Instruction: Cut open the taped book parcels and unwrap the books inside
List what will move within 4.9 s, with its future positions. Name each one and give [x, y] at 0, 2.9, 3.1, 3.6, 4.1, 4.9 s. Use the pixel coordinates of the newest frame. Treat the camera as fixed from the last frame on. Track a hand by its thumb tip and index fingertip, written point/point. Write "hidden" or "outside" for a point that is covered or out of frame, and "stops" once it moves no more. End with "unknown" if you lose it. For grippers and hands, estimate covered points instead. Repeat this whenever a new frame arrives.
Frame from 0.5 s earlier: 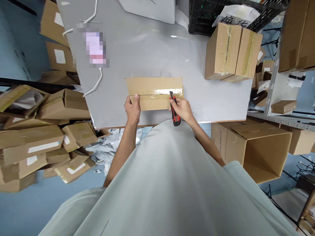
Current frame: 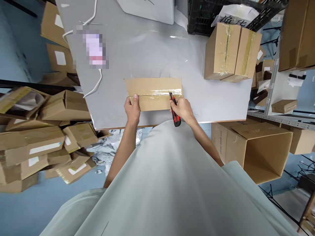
small taped cardboard parcel: [154, 94] [164, 94] [165, 94] stops
red and black utility knife: [175, 110] [155, 103] [155, 100] [186, 100] [204, 101] [204, 110]
left hand: [135, 94]/[137, 98] [156, 102]/[145, 90] [156, 102]/[146, 91] [153, 100]/[142, 91] [151, 100]/[134, 91] [186, 113]/[188, 99]
right hand: [170, 101]/[171, 108] [147, 102]/[152, 101] [145, 100]/[150, 100] [178, 98]/[179, 100] [197, 100]/[200, 100] [203, 106]/[199, 106]

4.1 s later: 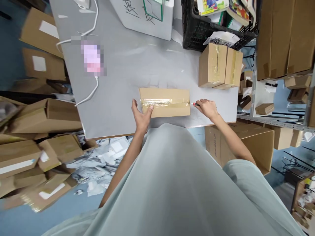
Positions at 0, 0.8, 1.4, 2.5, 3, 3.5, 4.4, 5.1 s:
small taped cardboard parcel: [165, 102] [167, 103] [173, 103] [154, 105] [160, 101] stops
red and black utility knife: [201, 106] [200, 114] [199, 112] [179, 117] [154, 112] [148, 113] [146, 114] [149, 120]
left hand: [152, 107]/[134, 98] [184, 117]/[186, 105] [182, 118]/[181, 106] [133, 104]/[129, 96] [139, 100]/[138, 89] [139, 99]/[141, 89] [141, 97]/[141, 90] [141, 99]/[140, 93]
right hand: [194, 106]/[197, 106] [200, 110]/[196, 111] [200, 107]/[195, 112] [176, 109]/[177, 113] [150, 115]/[153, 106] [146, 115]/[149, 106] [146, 118]/[150, 108] [152, 129]/[154, 117]

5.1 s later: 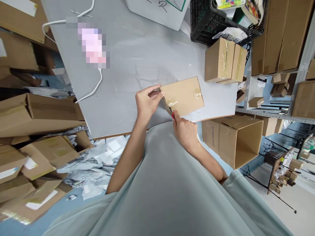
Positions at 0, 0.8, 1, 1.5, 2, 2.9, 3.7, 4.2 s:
red and black utility knife: [172, 114] [172, 110] [171, 117] [204, 112] [203, 102] [202, 97] [203, 101] [203, 109]
left hand: [165, 93]/[163, 87] [170, 91]/[161, 86] [169, 89]/[161, 86] [191, 95]/[189, 87] [200, 97]/[199, 93] [202, 97]/[201, 91] [200, 98]/[198, 92] [198, 98]/[197, 92]
right hand: [177, 122]/[175, 111] [177, 114]/[174, 106] [175, 121]/[173, 114] [205, 114]/[205, 110] [204, 103]/[202, 95] [202, 98]/[202, 95] [205, 103]/[204, 96] [203, 111]/[203, 103]

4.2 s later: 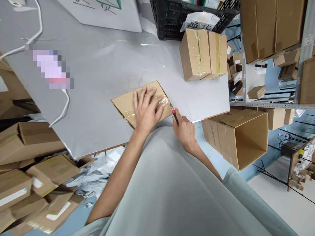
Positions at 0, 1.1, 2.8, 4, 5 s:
small taped cardboard parcel: [142, 104] [146, 105] [147, 109] [151, 108] [166, 103]
red and black utility knife: [175, 116] [183, 121] [160, 114] [150, 125] [194, 117]
left hand: [165, 105]/[163, 98] [174, 109]/[165, 96] [124, 126]/[125, 125] [128, 129]/[130, 128] [141, 118]/[139, 120]
right hand: [174, 119]/[176, 108] [182, 123]/[183, 113] [156, 118]/[159, 112] [157, 127]/[154, 124] [196, 120]/[195, 118]

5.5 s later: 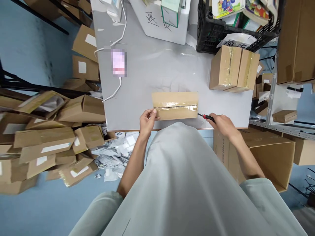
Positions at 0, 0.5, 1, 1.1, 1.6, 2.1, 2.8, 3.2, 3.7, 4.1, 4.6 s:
small taped cardboard parcel: [175, 106] [178, 105] [175, 107] [176, 107] [168, 105] [167, 103] [168, 106] [181, 107] [171, 103] stops
red and black utility knife: [208, 118] [170, 111] [200, 117] [206, 119] [206, 121] [200, 118] [208, 122] [213, 120] [193, 119] [159, 117] [158, 115]
left hand: [156, 109]/[154, 111] [158, 113]/[158, 114] [154, 113]/[154, 115] [154, 112]/[153, 114] [177, 120]/[175, 97] [183, 123]/[193, 97] [186, 121]/[202, 106] [176, 129]/[166, 94] [151, 98]/[151, 91] [151, 99]/[152, 93] [151, 99]/[153, 93]
right hand: [208, 120]/[209, 119] [171, 113]/[174, 112] [199, 119]/[203, 119] [205, 120]/[209, 121] [205, 123]/[204, 123] [198, 119]/[196, 121] [207, 116]/[205, 120] [210, 116]/[211, 117] [188, 117]/[193, 113] [157, 121]/[158, 112] [157, 118]/[157, 112]

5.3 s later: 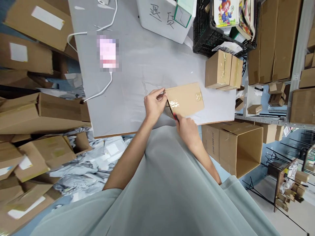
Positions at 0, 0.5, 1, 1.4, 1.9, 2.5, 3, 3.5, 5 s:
small taped cardboard parcel: [185, 100] [187, 100] [184, 97] [183, 97] [183, 98] [185, 98] [191, 96] [194, 100] [183, 99]
red and black utility knife: [175, 117] [201, 121] [207, 108] [204, 102] [203, 103] [210, 118] [209, 113] [214, 111] [211, 108]
left hand: [167, 94]/[167, 88] [177, 96]/[176, 85] [202, 103]/[199, 91] [201, 102]/[199, 90] [200, 99]/[199, 92] [202, 105]/[199, 93] [203, 111]/[207, 88] [182, 114]/[180, 86] [171, 102]/[164, 101]
right hand: [176, 121]/[174, 117] [201, 123]/[199, 116] [209, 112]/[208, 103] [205, 104]/[204, 96] [207, 107]/[205, 102] [212, 120]/[210, 113] [209, 109]/[207, 114] [212, 108]/[210, 110] [202, 100]/[196, 101]

